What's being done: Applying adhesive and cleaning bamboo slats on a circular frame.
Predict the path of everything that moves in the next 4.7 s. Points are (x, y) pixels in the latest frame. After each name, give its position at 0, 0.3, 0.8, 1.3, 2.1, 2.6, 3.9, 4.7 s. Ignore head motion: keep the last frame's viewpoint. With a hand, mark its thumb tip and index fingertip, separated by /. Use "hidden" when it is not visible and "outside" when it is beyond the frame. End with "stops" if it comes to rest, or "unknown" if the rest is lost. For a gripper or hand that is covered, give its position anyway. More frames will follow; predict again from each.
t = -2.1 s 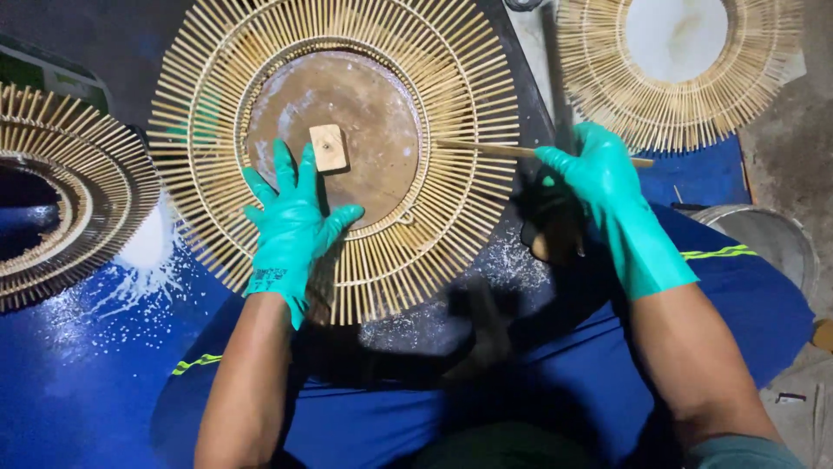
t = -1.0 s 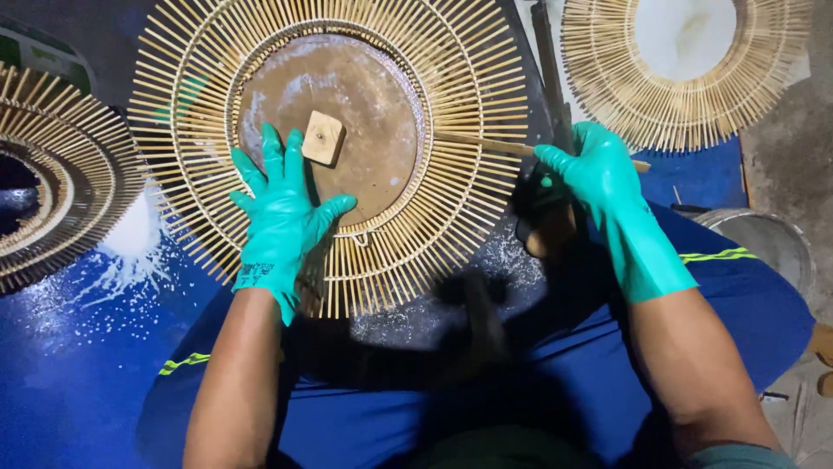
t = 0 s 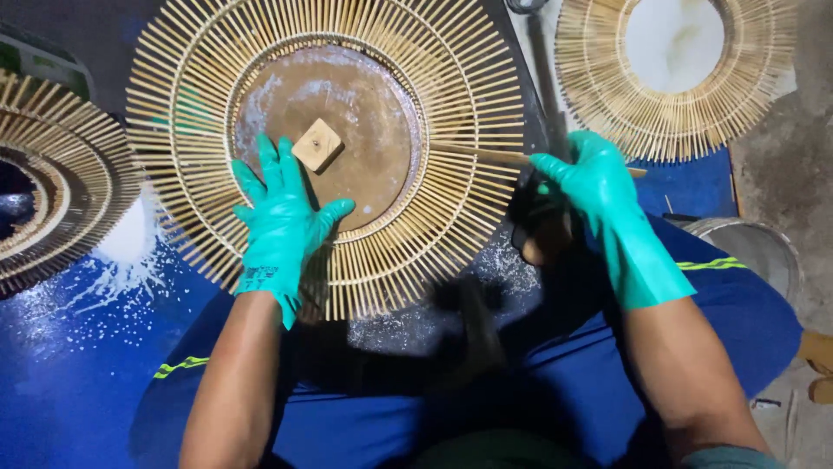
thin bamboo stick: (536, 160) (534, 164) (543, 159) (536, 167) (477, 253) (438, 288) (477, 281) (466, 262)
long dark metal blade: (552, 124) (549, 129) (565, 130) (551, 135) (652, 273) (530, 326) (601, 285) (586, 308)
left hand: (353, 214)/(282, 141) (351, 212)/(280, 139) (342, 214)/(285, 138) (354, 216)/(284, 138) (405, 214)/(359, 165) (400, 214)/(366, 166) (409, 208)/(370, 159) (397, 222)/(373, 168)
right hand: (539, 160)/(552, 162) (534, 164)/(546, 166) (544, 160)/(557, 164) (534, 166)/(545, 168) (511, 250)/(504, 232) (466, 299)/(451, 274) (496, 264)/(493, 246) (491, 257)/(486, 237)

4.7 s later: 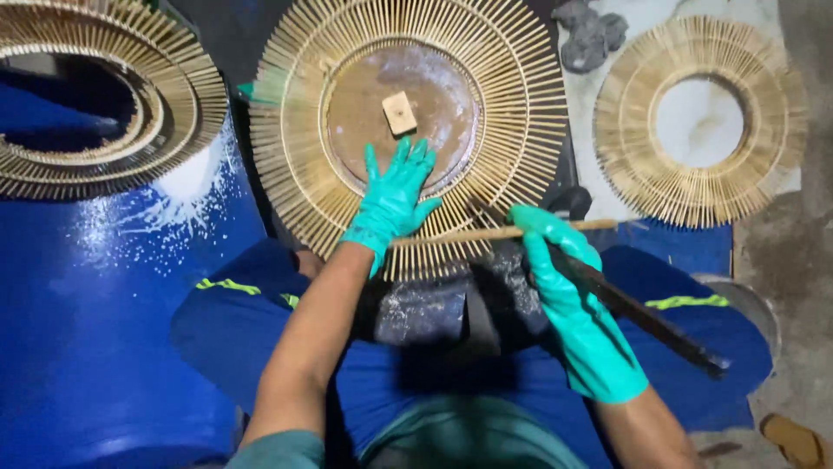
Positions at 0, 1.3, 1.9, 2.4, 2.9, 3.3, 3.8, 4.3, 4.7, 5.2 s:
large circular bamboo sunburst frame: (404, 115) (403, 123) (404, 130) (405, 135) (411, 124) (416, 130) (404, 121) (396, 116) (394, 117) (407, 134)
thin bamboo stick: (502, 233) (518, 222) (507, 238) (515, 231) (589, 195) (580, 180) (559, 200) (475, 278) (494, 278) (511, 269)
long dark metal blade: (596, 284) (591, 270) (596, 291) (602, 288) (665, 192) (625, 155) (592, 222) (500, 277) (520, 297) (531, 280)
round wooden turntable with center block: (400, 113) (401, 121) (400, 128) (403, 131) (411, 120) (412, 130) (403, 119) (398, 114) (396, 114) (406, 130)
left hand: (437, 205)/(428, 154) (446, 201)/(439, 156) (461, 182)/(444, 140) (447, 197)/(438, 156) (431, 181)/(393, 139) (428, 194)/(385, 128) (437, 182)/(380, 122) (435, 176)/(375, 124) (434, 176)/(373, 125) (416, 193)/(379, 126)
right hand: (524, 232)/(523, 216) (534, 225)/(536, 209) (525, 226)/(526, 209) (533, 228)/(536, 210) (602, 196)/(611, 200) (584, 172)/(603, 179) (582, 201)/(579, 204) (495, 271)/(489, 255) (522, 264)/(517, 253) (528, 248)/(535, 233)

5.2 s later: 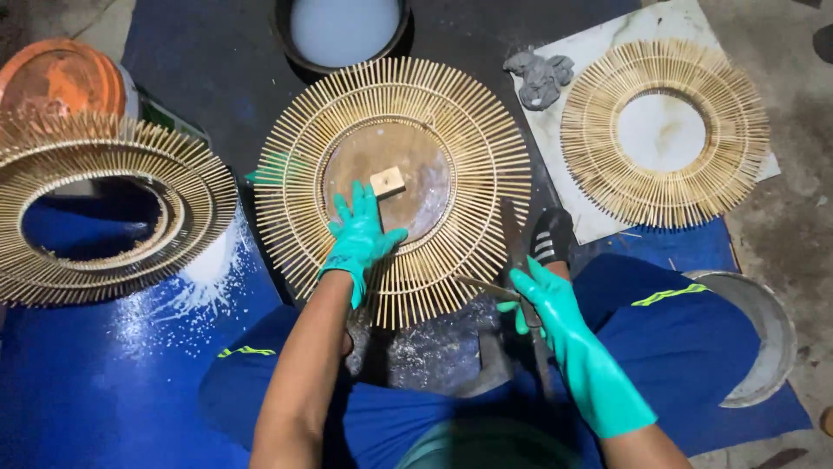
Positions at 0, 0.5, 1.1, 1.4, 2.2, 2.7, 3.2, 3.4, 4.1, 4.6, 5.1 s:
large circular bamboo sunburst frame: (389, 186) (392, 186) (399, 182) (432, 190) (293, 117) (325, 154) (379, 193) (387, 197) (363, 187) stops
thin bamboo stick: (505, 292) (601, 303) (696, 314) (689, 314) hidden hidden hidden hidden hidden hidden hidden
long dark metal blade: (526, 300) (713, 276) (734, 336) (730, 335) hidden hidden hidden hidden (651, 350) stops
round wooden turntable with center block: (387, 182) (390, 183) (390, 183) (390, 183) (390, 183) (390, 183) (390, 183) (390, 183) (390, 183) (369, 190) (353, 175)
left hand: (406, 236)/(363, 184) (408, 258)/(381, 221) (410, 301)/(418, 266) (412, 291)/(429, 262) (211, 228)/(191, 193) (149, 297)/(144, 284) (272, 270)/(271, 264) (280, 274)/(285, 267) (352, 257)/(301, 206) (365, 266)/(313, 211) (374, 256)/(323, 220)
right hand: (515, 269)/(522, 255) (686, 255)/(679, 249) (712, 318)/(743, 324) (710, 315)/(730, 322) (738, 207)/(753, 183) (555, 144)/(533, 137) (509, 165)/(512, 169) (516, 169)/(518, 173) (444, 182)/(458, 139) (432, 218)/(437, 169) (503, 237)/(500, 236)

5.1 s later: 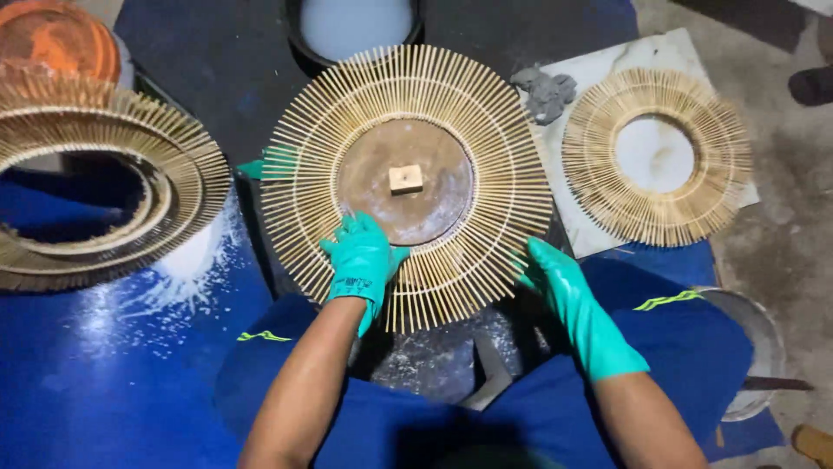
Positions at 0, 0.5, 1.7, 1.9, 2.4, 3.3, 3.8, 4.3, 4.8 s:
large circular bamboo sunburst frame: (406, 184) (412, 185) (400, 186) (406, 181) (400, 182) (397, 188) (394, 188) stops
left hand: (408, 251)/(357, 211) (421, 246)/(395, 226) (457, 257)/(442, 231) (458, 256)/(448, 229) (457, 253)/(452, 225) (460, 252)/(453, 225) (459, 253)/(451, 228) stops
right hand: (534, 243)/(527, 240) (540, 236)/(535, 243) (545, 238)/(538, 237) (552, 235)/(543, 231) (538, 275)/(533, 275) (542, 272)/(539, 270) (537, 276)/(531, 278) (540, 272)/(538, 284) (541, 274)/(539, 276)

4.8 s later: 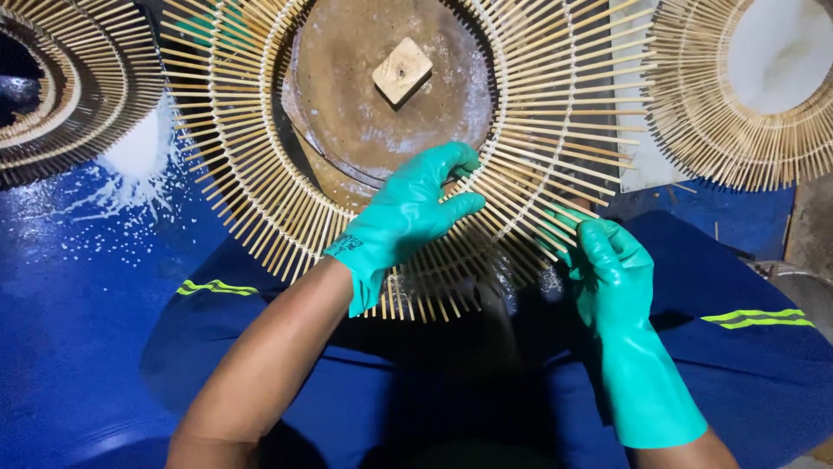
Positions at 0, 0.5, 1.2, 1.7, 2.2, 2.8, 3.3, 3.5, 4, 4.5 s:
large circular bamboo sunburst frame: (391, 102) (393, 102) (388, 100) (386, 104) (382, 105) (383, 106) (376, 107) (378, 104) (374, 110) (376, 118)
left hand: (479, 203)/(475, 165) (482, 201)/(476, 164) (478, 196)/(471, 167) (479, 196)/(470, 168) (478, 196)/(471, 169) (478, 197)/(463, 160) (457, 207)/(460, 153) (469, 201)/(462, 154) (473, 195)/(463, 167) (479, 198)/(464, 170)
right hand: (587, 230)/(582, 231) (597, 221)/(585, 217) (590, 215)/(574, 218) (597, 216)/(577, 215) (587, 218)/(579, 227) (575, 218)/(568, 225) (596, 199)/(580, 205) (594, 201)/(581, 209) (587, 206)/(575, 207) (590, 203)/(574, 207)

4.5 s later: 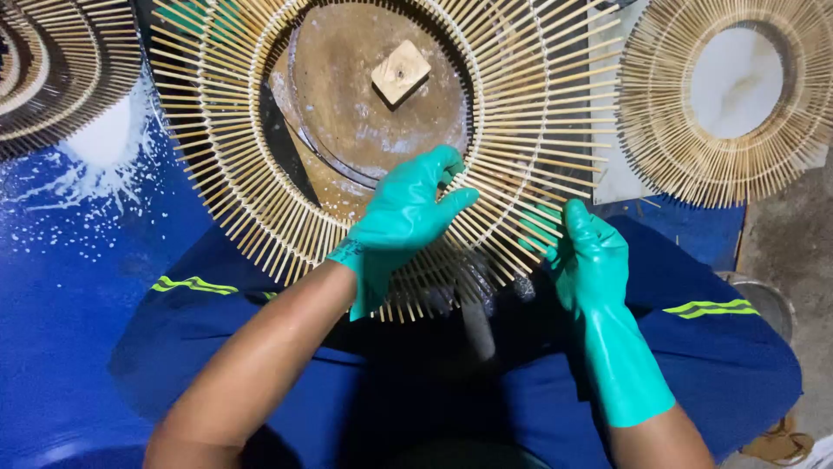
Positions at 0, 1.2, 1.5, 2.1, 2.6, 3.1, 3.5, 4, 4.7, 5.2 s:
large circular bamboo sunburst frame: (371, 109) (368, 110) (369, 108) (362, 94) (364, 97) (374, 81) (401, 78) (412, 79) (418, 63) (411, 52)
left hand: (474, 198)/(460, 170) (470, 194)/(458, 168) (470, 194)/(455, 157) (457, 197)/(466, 151) (458, 194)/(461, 150) (450, 199)/(457, 154) (439, 208)/(447, 171) (281, 124)/(222, 75) (244, 138)/(181, 112) (238, 131)/(180, 103)
right hand: (577, 209)/(561, 212) (573, 207)/(547, 205) (560, 211)/(546, 200) (575, 191)/(558, 190) (570, 193)/(554, 199) (610, 176)/(587, 174) (600, 172)/(585, 165) (595, 157)/(581, 160) (613, 142)/(613, 141) (609, 136)/(606, 131)

